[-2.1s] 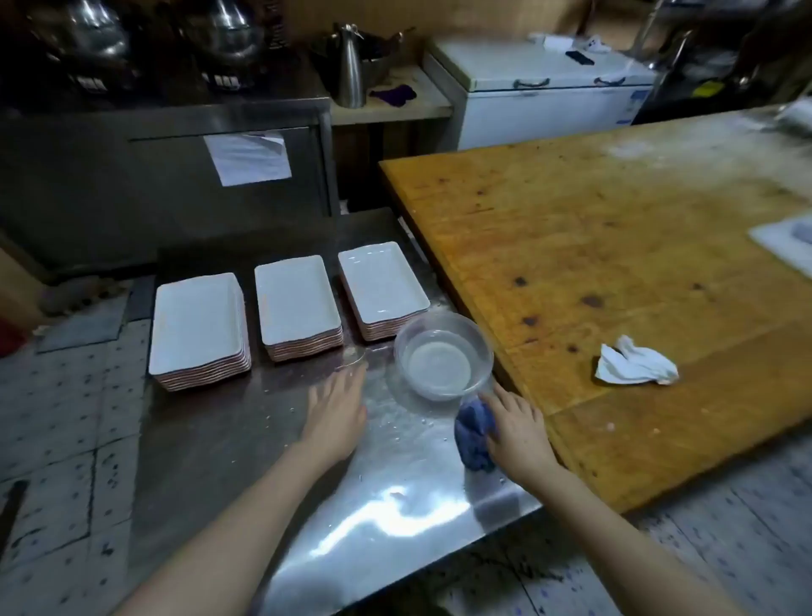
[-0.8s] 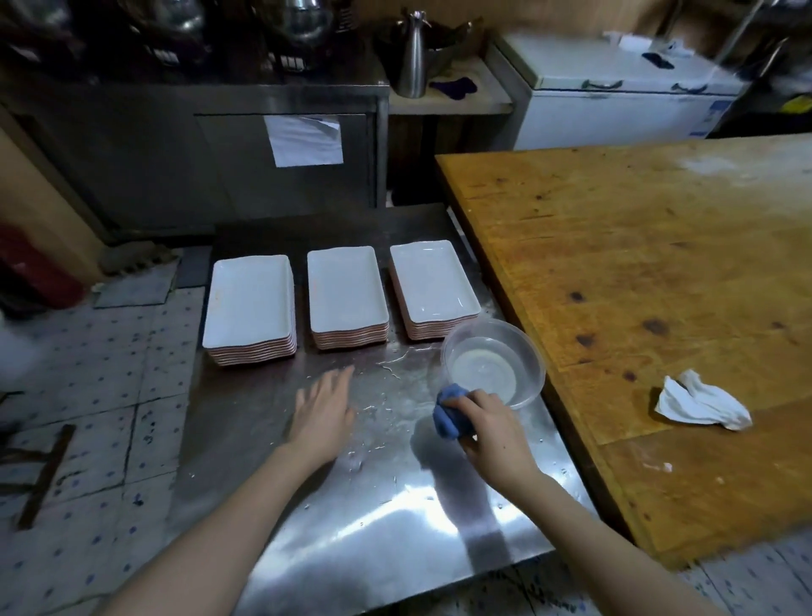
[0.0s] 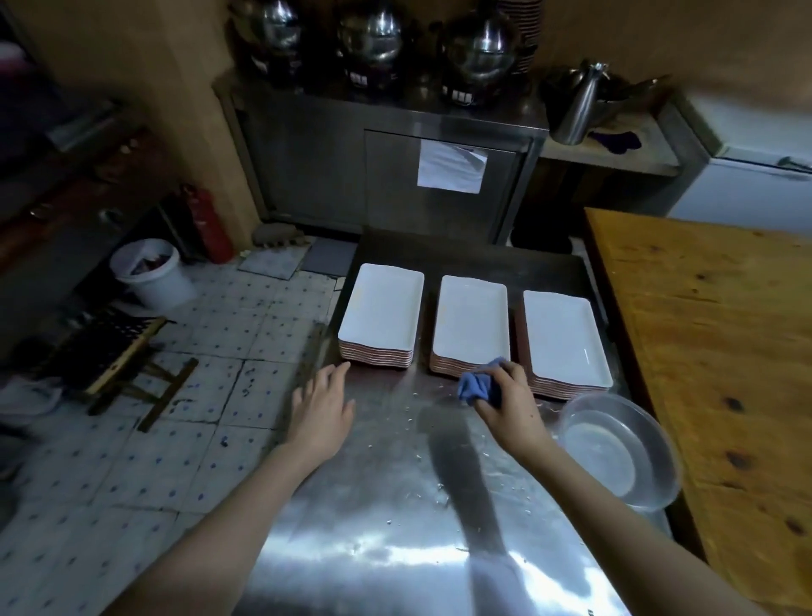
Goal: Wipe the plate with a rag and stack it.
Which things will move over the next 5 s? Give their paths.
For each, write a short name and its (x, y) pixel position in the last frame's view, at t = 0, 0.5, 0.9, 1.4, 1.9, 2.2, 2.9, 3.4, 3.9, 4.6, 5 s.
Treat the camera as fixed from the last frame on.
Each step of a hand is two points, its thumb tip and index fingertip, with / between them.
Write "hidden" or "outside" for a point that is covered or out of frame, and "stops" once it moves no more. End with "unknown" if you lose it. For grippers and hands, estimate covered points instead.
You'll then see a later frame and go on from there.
blue rag: (480, 385) (468, 386) (471, 379) (460, 388) (459, 355) (460, 343) (480, 352) (537, 363) (640, 391) (609, 383) (562, 357)
white rectangular plate: (382, 307) (382, 307) (382, 307) (382, 307) (382, 307) (383, 307) (367, 319) (393, 334) (505, 362) (531, 377) (534, 383)
left hand: (352, 392)/(342, 356) (344, 391)/(335, 357) (345, 385)/(337, 352) (354, 376)/(348, 349) (356, 357)/(349, 333) (352, 333)/(335, 318) (317, 350)/(329, 341) (327, 334)/(343, 328) (441, 313)/(443, 309) (497, 304)/(495, 302) (492, 317)/(500, 318)
right hand: (474, 401)/(474, 380) (455, 404)/(461, 380) (463, 389)/(468, 367) (459, 400)/(454, 383) (457, 366)/(452, 343) (461, 356)/(451, 335) (479, 363)/(474, 341) (536, 370)/(538, 348) (633, 397)/(642, 370) (604, 389)/(612, 365) (562, 360)/(565, 341)

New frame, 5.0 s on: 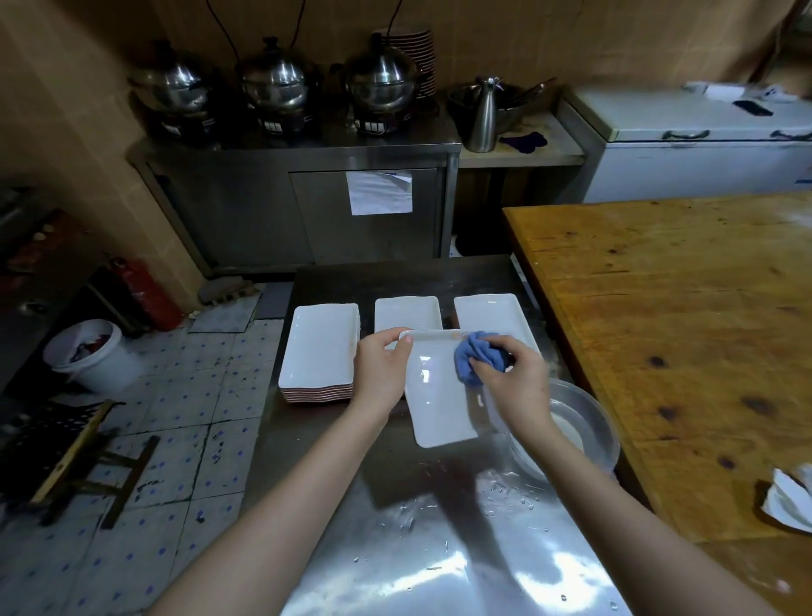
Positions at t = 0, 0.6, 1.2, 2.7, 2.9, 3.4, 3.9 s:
blue rag: (477, 357) (477, 362) (421, 372) (486, 395) (495, 402) (400, 445) (474, 429)
white rectangular plate: (463, 386) (457, 390) (475, 390) (443, 393) (442, 397) (441, 408) (419, 419)
left hand: (405, 334)/(415, 333) (394, 340)/(406, 338) (393, 345)/(412, 340) (365, 349)/(383, 344) (364, 356)/(382, 349) (358, 374)/(375, 368) (335, 386)/(355, 380)
right hand: (477, 360)/(476, 341) (482, 366)/(476, 349) (427, 382)/(415, 364) (500, 408)/(489, 393) (504, 413)/(497, 404) (412, 465)/(396, 449) (486, 441)/(476, 439)

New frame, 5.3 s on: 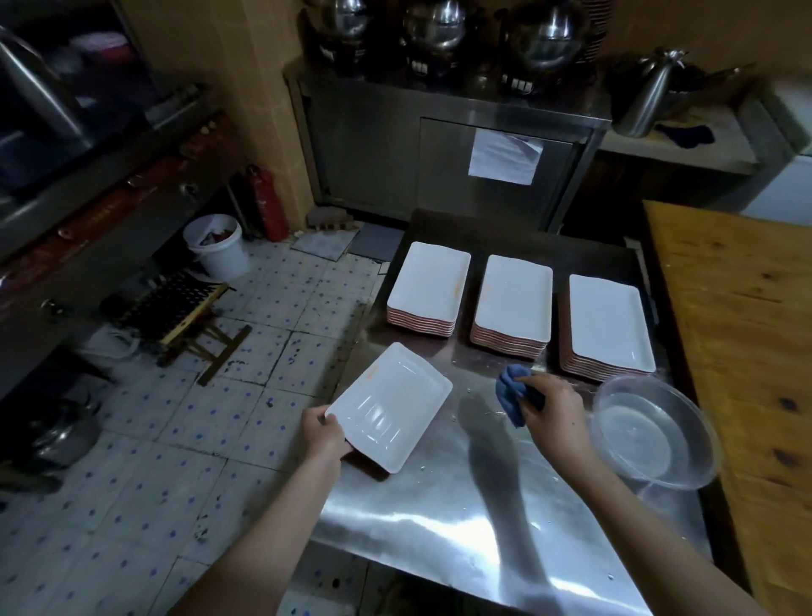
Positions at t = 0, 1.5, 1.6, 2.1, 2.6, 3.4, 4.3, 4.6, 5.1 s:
blue rag: (515, 392) (536, 343) (535, 333) (540, 320) (552, 339) (632, 382) (643, 351) (608, 341) (608, 336)
white rectangular plate: (391, 406) (396, 441) stops
white rectangular plate: (429, 281) (429, 281) (431, 276) (427, 282) (421, 284) (515, 328) (573, 359) stops
left hand: (330, 421)/(343, 410) (396, 310)/(386, 307) (400, 300)/(394, 303) (387, 311)/(389, 309) (377, 319)/(386, 309) (441, 306)/(457, 311) (533, 298)/(543, 299) (542, 302)/(560, 307) (529, 301)/(545, 303)
right hand: (525, 398)/(519, 399) (546, 350)/(536, 339) (546, 340)/(536, 327) (545, 326)/(537, 310) (553, 342)/(549, 317) (630, 383)/(641, 359) (648, 346)/(662, 325) (607, 332)/(612, 318) (605, 334)/(607, 320)

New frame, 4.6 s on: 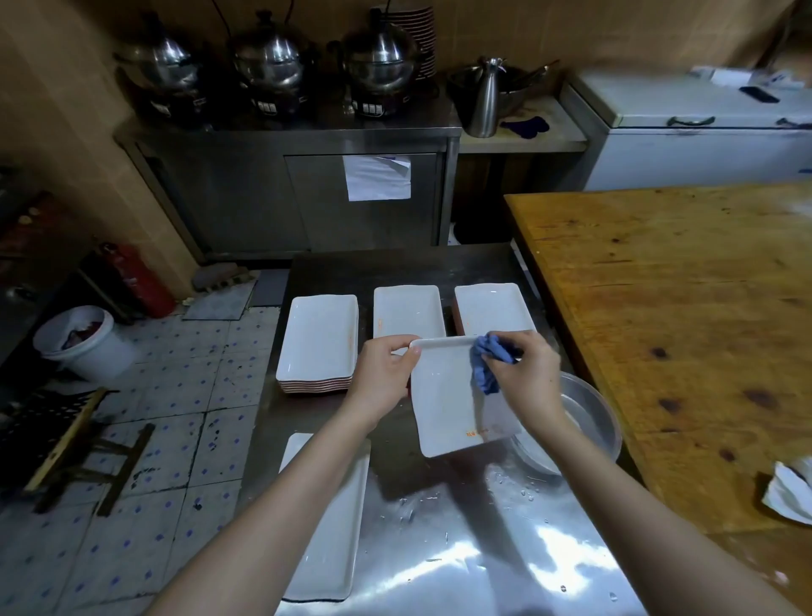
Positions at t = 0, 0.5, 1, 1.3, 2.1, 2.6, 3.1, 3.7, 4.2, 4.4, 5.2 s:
blue rag: (491, 359) (488, 357) (470, 366) (497, 355) (487, 357) (441, 364) (440, 366) (486, 351) (397, 392) (447, 376) (410, 421)
white rectangular plate: (467, 394) (464, 393) (464, 390) (455, 388) (449, 393) (455, 396) (451, 401) (439, 400) (453, 393) (442, 389) (434, 385)
left hand: (416, 343)/(434, 345) (403, 346)/(419, 344) (397, 347)/(407, 340) (385, 347)/(400, 340) (378, 351)/(393, 345) (373, 357)/(388, 351) (374, 363)/(388, 359) (371, 360)/(390, 358) (369, 357)/(380, 349) (360, 356)/(372, 350) (346, 366)/(354, 360)
right hand: (487, 351)/(488, 335) (485, 355)/(483, 340) (471, 382)/(461, 355) (500, 372)/(490, 344) (481, 370)/(479, 351) (440, 390)/(439, 369) (439, 378)/(438, 359) (484, 360)/(480, 338) (409, 427)/(392, 395) (454, 401)/(443, 378) (439, 460)/(405, 436)

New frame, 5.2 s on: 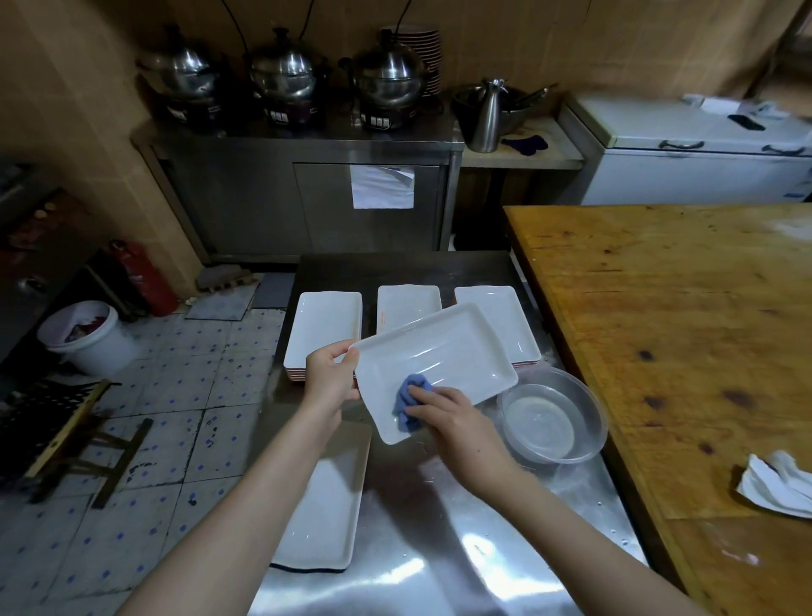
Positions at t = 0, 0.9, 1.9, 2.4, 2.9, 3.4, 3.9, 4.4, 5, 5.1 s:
blue rag: (411, 401) (385, 411) (305, 422) (345, 397) (369, 409) (367, 412) (418, 390) (452, 379) (438, 381) (438, 383)
white rectangular plate: (434, 371) (417, 373) (344, 418) (309, 467) (317, 488) (322, 499) stops
white rectangular plate: (324, 328) (324, 328) (324, 328) (324, 328) (324, 328) (324, 328) (324, 328) (323, 329) (317, 336) (313, 341)
left hand: (353, 349)/(360, 345) (333, 364)/(344, 356) (243, 437)/(254, 426) (218, 515)/(231, 499) (249, 553)/(255, 542) (248, 540)/(246, 520) (295, 411)/(293, 399) (305, 361)/(289, 366) (291, 385)/(280, 372) (281, 390)/(273, 376)
right hand: (437, 438)/(406, 414) (404, 431)/(379, 418) (319, 438)/(304, 430) (358, 399)/(344, 394) (379, 414)/(366, 402) (379, 417)/(363, 407) (423, 397)/(412, 383) (461, 389)/(450, 376) (444, 390)/(435, 378) (446, 393)/(436, 379)

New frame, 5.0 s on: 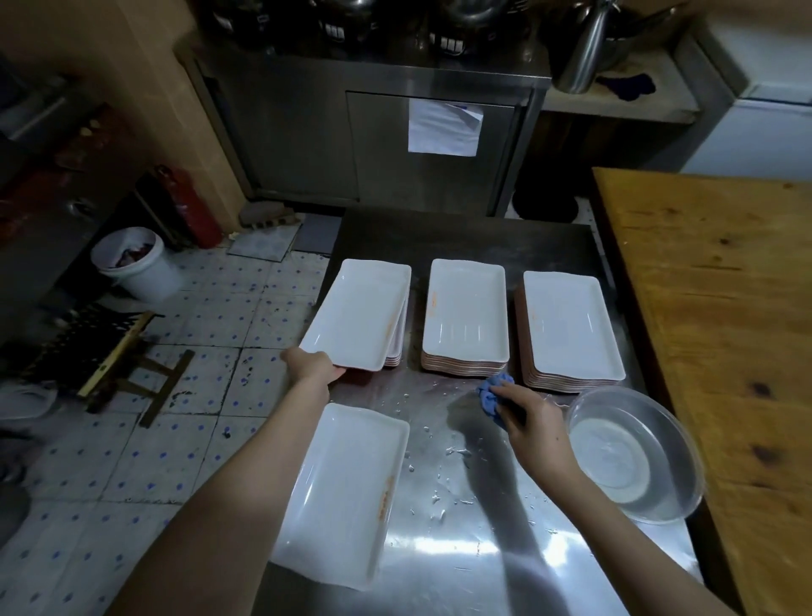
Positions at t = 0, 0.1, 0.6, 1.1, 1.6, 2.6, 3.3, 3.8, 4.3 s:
blue rag: (496, 395) (497, 398) (554, 408) (627, 422) (638, 415) (556, 371) (632, 388) (532, 368) (612, 392)
white rectangular plate: (358, 315) (353, 320) (391, 352) (506, 373) (548, 387) (586, 425) (562, 425) (587, 418) (556, 421)
left hand: (324, 369)/(313, 350) (313, 373)/(305, 354) (320, 375)/(328, 354) (418, 345)/(425, 327) (488, 328)/(486, 300) (513, 364)/(535, 330) (493, 365)/(502, 333) (496, 357)/(501, 327) (473, 367)/(484, 339)
right hand: (503, 408)/(493, 391) (505, 413)/(495, 394) (563, 424)/(555, 403) (636, 440)/(631, 413) (644, 431)/(637, 405) (551, 384)/(553, 359) (634, 415)/(630, 389) (531, 397)/(528, 371) (613, 420)/(612, 399)

